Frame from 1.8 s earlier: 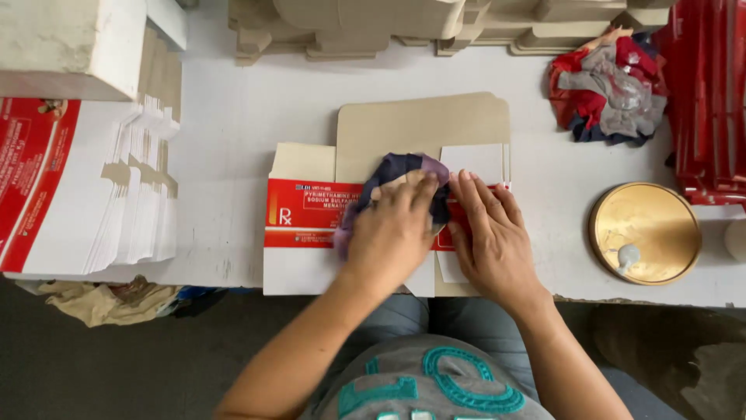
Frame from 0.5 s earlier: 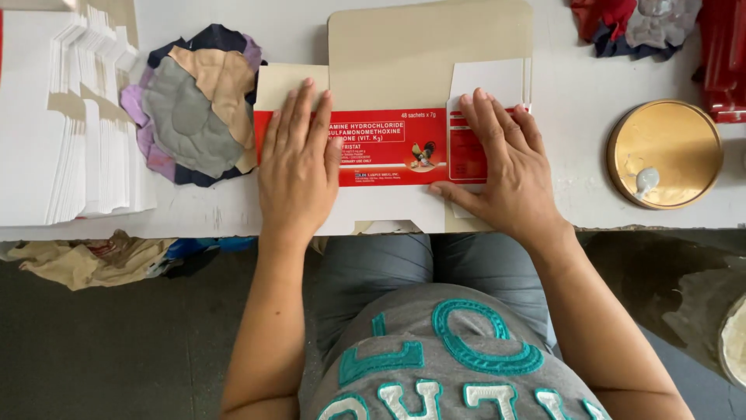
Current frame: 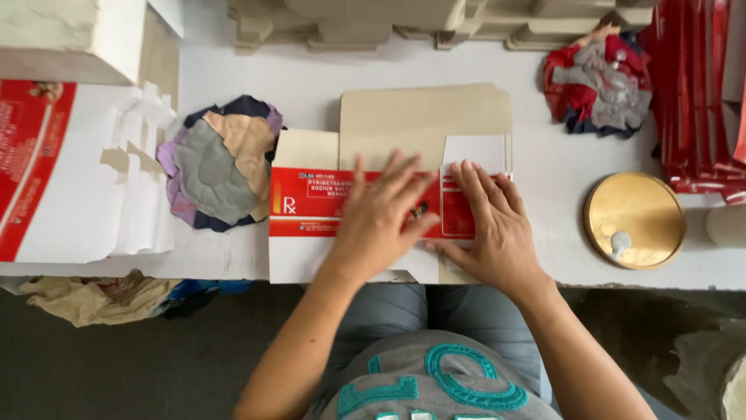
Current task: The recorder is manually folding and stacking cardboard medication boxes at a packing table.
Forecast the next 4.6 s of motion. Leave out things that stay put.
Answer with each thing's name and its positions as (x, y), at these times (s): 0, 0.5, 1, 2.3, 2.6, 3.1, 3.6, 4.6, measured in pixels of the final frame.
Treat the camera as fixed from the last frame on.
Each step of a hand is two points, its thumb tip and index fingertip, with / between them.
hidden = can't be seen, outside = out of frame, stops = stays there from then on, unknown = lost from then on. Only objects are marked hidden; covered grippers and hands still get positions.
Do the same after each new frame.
flat red and white medicine carton: hidden outside (450, 57) (406, 181) (413, 176) (420, 175) (401, 188) (409, 176)
left hand: (439, 220)/(433, 172) (448, 233)/(439, 170) (445, 231)/(435, 171) (338, 183)/(319, 153) (351, 188)/(331, 152) (355, 186)/(331, 142) (417, 169)/(406, 155) (435, 169)/(419, 152)
right hand: (428, 245)/(469, 163) outside (510, 127)/(470, 89) (427, 221)/(454, 141) (427, 243)/(461, 141) (427, 243)/(463, 143) (407, 246)/(421, 158) (588, 258)/(619, 234)

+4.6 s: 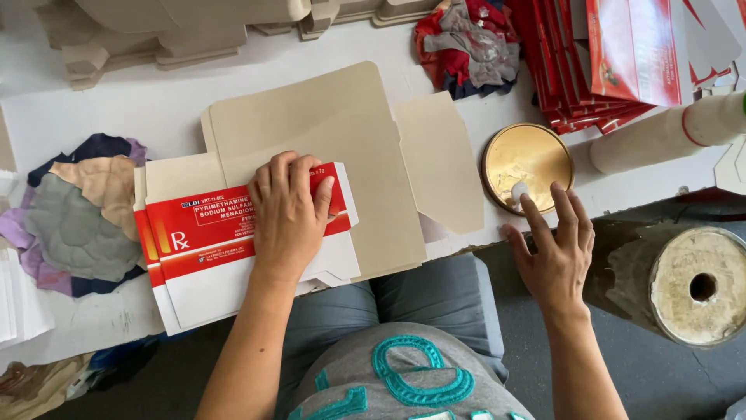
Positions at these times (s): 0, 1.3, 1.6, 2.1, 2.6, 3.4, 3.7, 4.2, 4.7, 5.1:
gray, tan and purple patchwork rag: (76, 216) (76, 216) (76, 216) (76, 216) (76, 216) (76, 216) (76, 216) (100, 205) (299, 219) (296, 224)
flat red and white medicine carton: (309, 192) (318, 190) (320, 191) (318, 191) (318, 191) (294, 195) (295, 192) (295, 197) stops
left hand: (333, 180)/(314, 165) (333, 180)/(315, 161) (332, 180)/(315, 163) (331, 180)/(316, 165) (321, 183)/(310, 164) (320, 184)/(312, 169) (335, 186)/(313, 164) (125, 193)/(95, 175) (337, 214)/(327, 164) (340, 201)/(335, 178)
right hand: (505, 227)/(525, 199) (374, 221)/(343, 201) (385, 245)/(355, 229) (381, 247)/(349, 229) (458, 193)/(477, 140) (334, 241)/(346, 154) (332, 255)/(348, 151) (361, 205)/(355, 152) (359, 204)/(348, 151) (366, 204)/(352, 154)

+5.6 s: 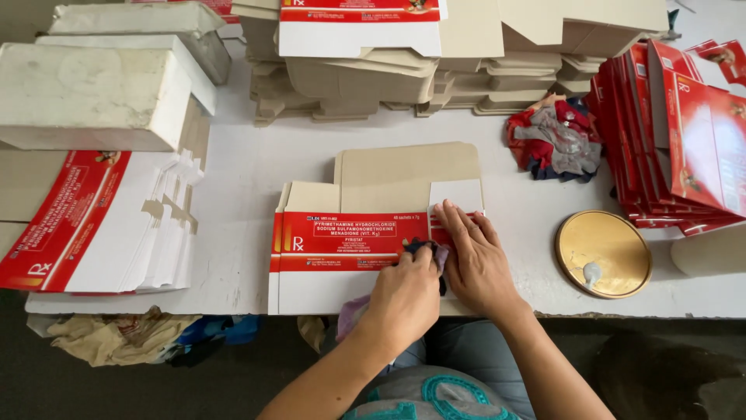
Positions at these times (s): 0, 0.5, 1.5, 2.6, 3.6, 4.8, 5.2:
gray, tan and purple patchwork rag: (394, 286) (298, 230) (227, 220) stops
flat red and white medicine carton: (437, 23) (437, 23) (437, 23) (395, 219) (400, 223) stops
left hand: (436, 278)/(428, 273) (292, 226)/(308, 201) (438, 268)/(432, 216) (383, 221)/(375, 194) (337, 227)/(327, 200) (401, 216)/(395, 205) (402, 214)/(395, 205)
right hand: (449, 247)/(448, 202) (450, 244)/(446, 205) (410, 75)/outside (407, 257)/(405, 200) (403, 270)/(420, 204) (407, 253)/(416, 210) (410, 274)/(416, 227)

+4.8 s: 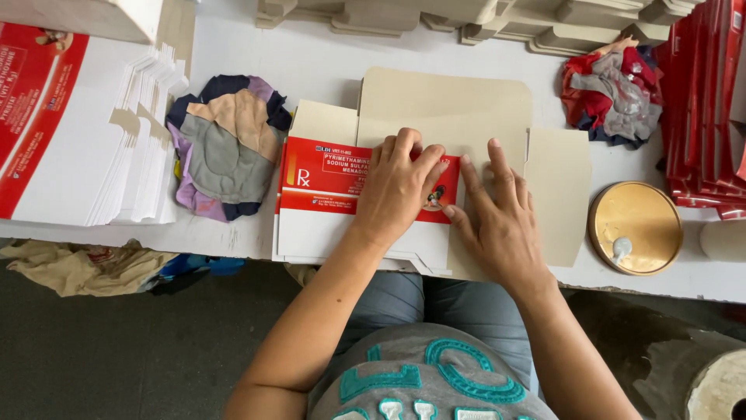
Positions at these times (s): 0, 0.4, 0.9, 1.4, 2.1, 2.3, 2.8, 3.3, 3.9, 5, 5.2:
left hand: (445, 165)/(438, 150) (447, 163)/(439, 150) (446, 164)/(438, 151) (448, 163)/(442, 151) (453, 165)/(443, 152) (453, 168)/(443, 155) (447, 170)/(440, 155) (447, 167)/(439, 155) (438, 167)/(433, 157) (455, 189)/(436, 157) (454, 190)/(436, 155)
right hand: (446, 209)/(464, 160) (446, 233)/(463, 181) (464, 275)/(474, 232) (598, 276)/(637, 252) (593, 248)/(621, 238) (495, 217)/(492, 185) (482, 197)/(466, 166) (480, 249)/(463, 222) (581, 225)/(618, 187) (433, 245)/(482, 159) (433, 246)/(482, 159)

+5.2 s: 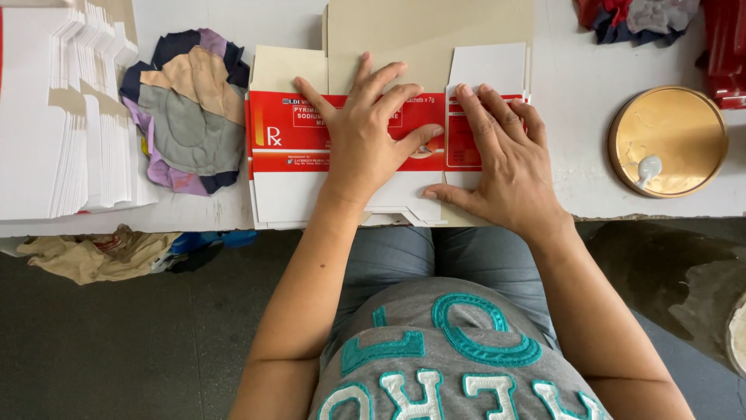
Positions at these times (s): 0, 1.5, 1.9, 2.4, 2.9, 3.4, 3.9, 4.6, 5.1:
gray, tan and purple patchwork rag: (186, 112) (375, 191) (260, 136) (196, 102) stops
left hand: (442, 134)/(418, 96) (439, 178)/(444, 137) (272, 160)/(288, 108) (456, 164)/(454, 105) (463, 184)/(454, 111) (443, 172)/(440, 123) (241, 72)/(237, 38) (349, 118)/(337, 78) (398, 106)/(391, 67)
right hand: (422, 199)/(466, 91) (475, 150)/(482, 91) (474, 150)/(479, 92) (433, 201)/(479, 95) unknown

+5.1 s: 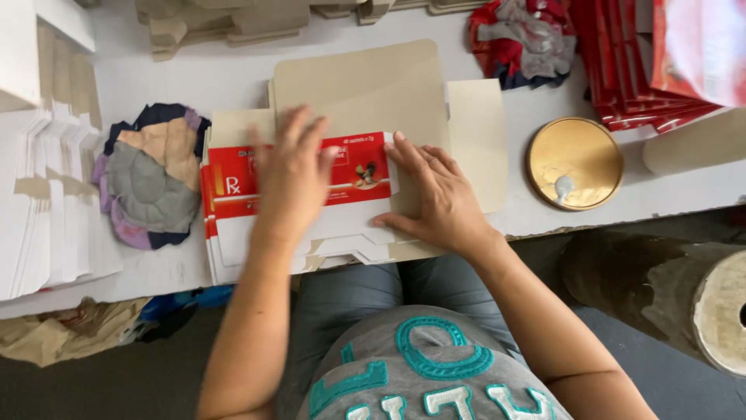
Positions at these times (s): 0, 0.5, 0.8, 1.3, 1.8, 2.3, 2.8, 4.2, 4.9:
flat red and white medicine carton: (352, 157) (360, 161) (363, 157) (367, 164) (363, 164) (361, 159) (364, 160) (334, 161) (337, 161)
left hand: (335, 155)/(325, 124) (375, 144)/(361, 126) (378, 142)/(365, 125) (382, 145)/(371, 125) (378, 149)/(366, 129) (376, 150)/(364, 128) (375, 149)/(363, 129) (376, 158)/(361, 137) (389, 161)/(374, 126)
right hand: (377, 225)/(400, 135) (526, 216)/(571, 179) (537, 216)/(566, 188) (532, 193)/(558, 174) (407, 168)/(385, 140) (404, 170)/(379, 139) (421, 221)/(392, 196) (388, 193)/(401, 126) (396, 183)/(401, 124)

